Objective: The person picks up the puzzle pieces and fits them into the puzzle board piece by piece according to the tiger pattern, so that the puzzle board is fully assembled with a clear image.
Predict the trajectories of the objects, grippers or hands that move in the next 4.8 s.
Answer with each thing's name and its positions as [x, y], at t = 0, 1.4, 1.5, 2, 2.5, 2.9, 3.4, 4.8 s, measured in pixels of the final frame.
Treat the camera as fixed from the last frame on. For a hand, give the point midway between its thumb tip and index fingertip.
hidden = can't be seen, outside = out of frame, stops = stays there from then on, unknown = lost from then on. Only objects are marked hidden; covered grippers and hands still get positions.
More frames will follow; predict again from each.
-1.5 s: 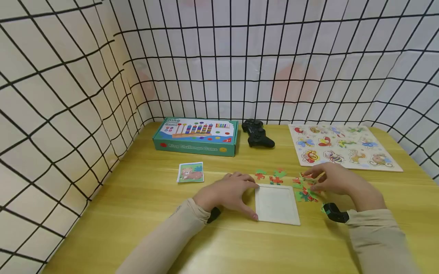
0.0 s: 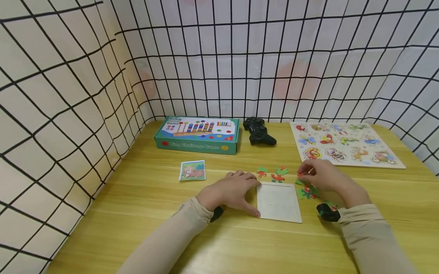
green and orange corner puzzle piece: [301, 178] [276, 183] [276, 184] [272, 188] [266, 189] stops
right hand: [300, 177] [278, 183] [278, 184] [276, 188] [269, 189] [270, 190] [271, 188] [311, 172]

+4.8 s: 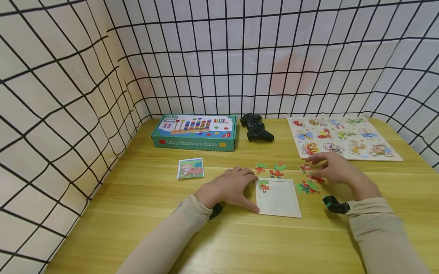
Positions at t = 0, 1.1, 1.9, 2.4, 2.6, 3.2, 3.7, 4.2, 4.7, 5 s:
green edge puzzle piece with orange strip: [280, 167] [280, 167] [280, 167] [280, 167] [280, 167] [279, 166] [282, 166] [289, 162] [288, 173] [284, 175]
right hand: [310, 168] [318, 181] [313, 177] [306, 176] [296, 170] [280, 165] [286, 165] [288, 162] [287, 171] [284, 175]

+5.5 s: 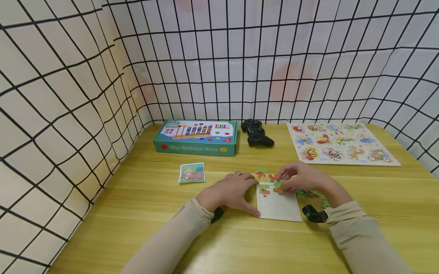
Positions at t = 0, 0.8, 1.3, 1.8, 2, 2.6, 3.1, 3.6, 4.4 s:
right hand: [280, 184] [277, 186] [276, 188] [275, 190] [275, 190] [298, 179] [283, 178] [295, 183] [304, 194]

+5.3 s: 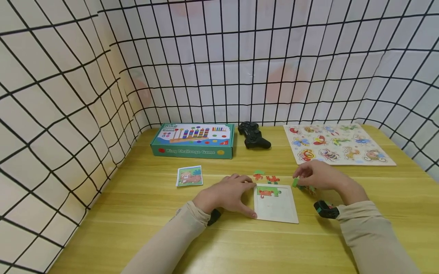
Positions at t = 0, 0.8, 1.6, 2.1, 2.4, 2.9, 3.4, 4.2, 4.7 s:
dark green foliage corner puzzle piece: [297, 183] [286, 189] [282, 192] stops
right hand: [298, 182] [289, 186] [286, 190] [286, 194] [287, 192] [310, 189] [310, 190] [302, 174] [303, 174]

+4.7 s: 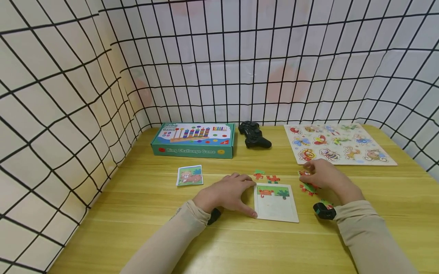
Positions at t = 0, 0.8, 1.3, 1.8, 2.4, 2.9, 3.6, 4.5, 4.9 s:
tiger face edge puzzle piece: [304, 173] [301, 174] [294, 172] [278, 186] [266, 199] stops
right hand: [303, 174] [303, 175] [296, 172] [283, 185] [271, 197] [268, 197] [267, 200] [288, 188] [314, 187]

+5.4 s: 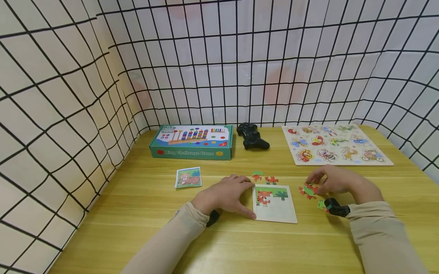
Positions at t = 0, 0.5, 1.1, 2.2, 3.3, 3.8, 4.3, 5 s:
orange tiger body puzzle piece: [313, 186] [317, 181] [307, 182] [272, 201] stops
right hand: [315, 189] [318, 184] [307, 181] [275, 197] [275, 201] [275, 201] [275, 200] [280, 187]

